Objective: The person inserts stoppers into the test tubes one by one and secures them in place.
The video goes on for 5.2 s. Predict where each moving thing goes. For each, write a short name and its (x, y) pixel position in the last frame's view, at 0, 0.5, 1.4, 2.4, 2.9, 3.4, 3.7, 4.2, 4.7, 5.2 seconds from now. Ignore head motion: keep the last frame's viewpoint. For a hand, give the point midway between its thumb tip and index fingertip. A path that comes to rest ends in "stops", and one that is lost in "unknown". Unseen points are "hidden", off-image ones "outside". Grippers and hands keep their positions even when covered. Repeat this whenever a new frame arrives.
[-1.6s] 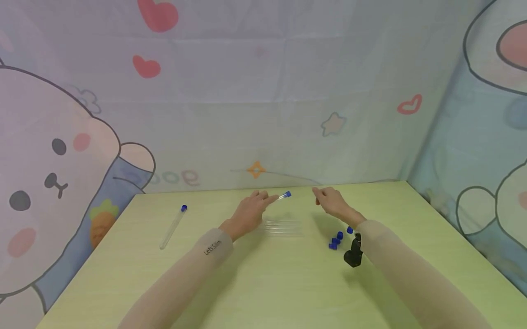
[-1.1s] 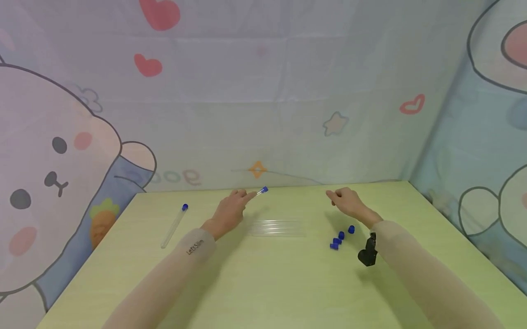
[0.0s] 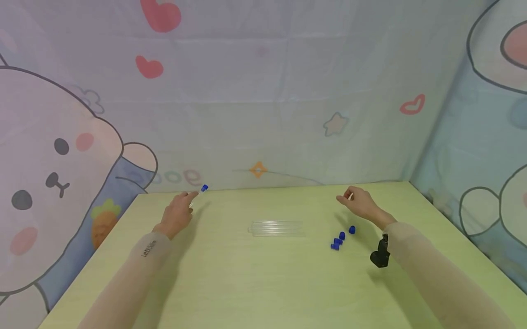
clear test tube with blue stopper: (197, 195) (181, 203) (176, 212) (176, 216) (171, 226) stops
left hand: (197, 199) (184, 203) (178, 212) (178, 215) (175, 213) (182, 208) (188, 206) (204, 204) (221, 203) (241, 204)
right hand: (334, 197) (337, 199) (341, 206) (344, 226) stops

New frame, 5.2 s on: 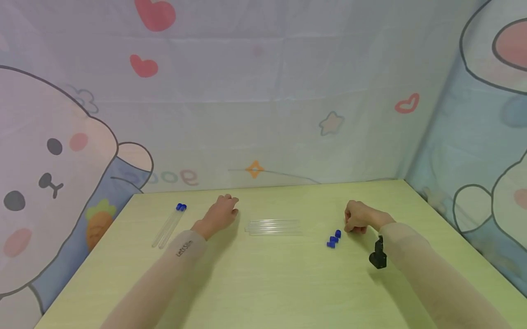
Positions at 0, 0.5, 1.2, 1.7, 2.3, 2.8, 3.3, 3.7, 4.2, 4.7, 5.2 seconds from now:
clear test tube: (274, 220) (274, 220) (274, 220) (275, 220) (277, 218) (274, 210) (273, 205) (273, 203) stops
blue stopper: hidden hidden hidden hidden hidden hidden hidden hidden (332, 198) (317, 197) (308, 198)
left hand: (238, 204) (256, 206) (267, 210) (272, 215) (274, 213) (272, 209) (268, 203) (267, 202) (269, 200) stops
right hand: (340, 225) (341, 225) (340, 225) (340, 225) (341, 225) (335, 218) (334, 207) (333, 202) (324, 194) (313, 196) (304, 198)

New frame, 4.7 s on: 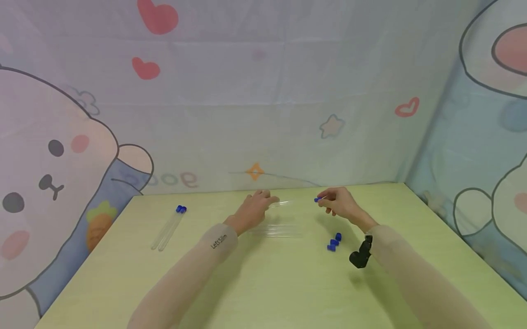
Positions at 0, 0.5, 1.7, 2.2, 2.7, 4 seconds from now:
blue stopper: (317, 199) (308, 201) stops
left hand: (270, 202) (271, 202) (276, 204) (280, 204) stops
right hand: (313, 198) (305, 200) (299, 201) (299, 200) (298, 198) (305, 199)

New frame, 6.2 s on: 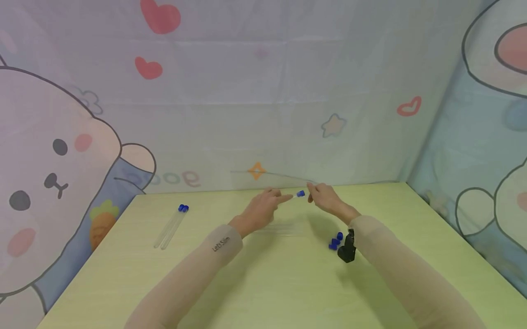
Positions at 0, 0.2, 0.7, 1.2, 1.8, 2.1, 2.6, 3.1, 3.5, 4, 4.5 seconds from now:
clear test tube: (286, 199) (281, 197) (265, 193) (246, 192) (214, 191) (198, 191) (178, 201) (168, 212) (168, 216) stops
blue stopper: (301, 194) (295, 192) (277, 188) (257, 186) (224, 182) (207, 184) (186, 192) (176, 201) (175, 205) stops
left hand: (279, 199) (274, 198) (258, 194) (241, 194) (211, 193) (197, 195) (179, 202) (172, 210) (172, 213) stops
right hand: (304, 191) (308, 192) (315, 196) (321, 197) (324, 199) (325, 200) (327, 200) (329, 201) (330, 214) (330, 228) (331, 228)

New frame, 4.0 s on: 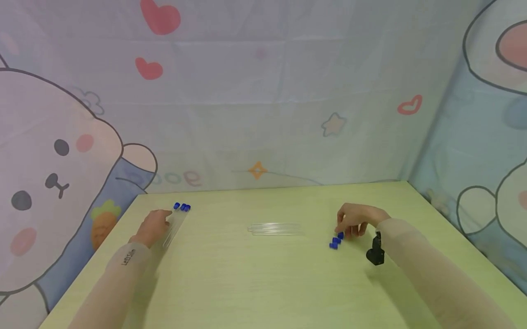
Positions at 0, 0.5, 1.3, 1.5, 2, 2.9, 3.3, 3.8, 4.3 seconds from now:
clear test tube: (170, 217) (171, 218) hidden hidden hidden (165, 228) stops
left hand: (174, 214) (174, 216) (180, 211) (187, 208) (204, 206) (227, 206) (240, 206) (257, 210) (273, 217)

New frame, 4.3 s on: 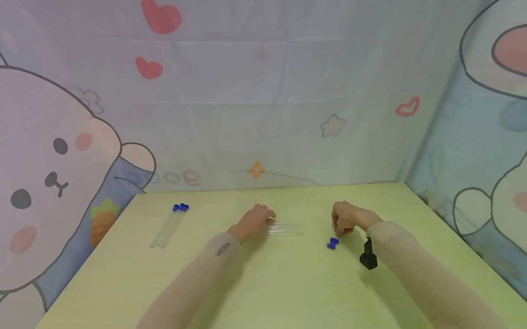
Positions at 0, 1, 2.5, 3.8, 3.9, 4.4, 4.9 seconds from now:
clear test tube: (274, 224) (273, 220) (270, 203) (275, 202) (275, 202) (278, 204) (279, 205)
blue stopper: hidden hidden (328, 200) (308, 199) (306, 199) (301, 200) (299, 203)
left hand: (271, 217) (269, 215) (264, 204) (270, 204) (270, 204) (273, 205) (275, 205)
right hand: (331, 228) (330, 228) (323, 197) (305, 197) (304, 197) (299, 199) (297, 201)

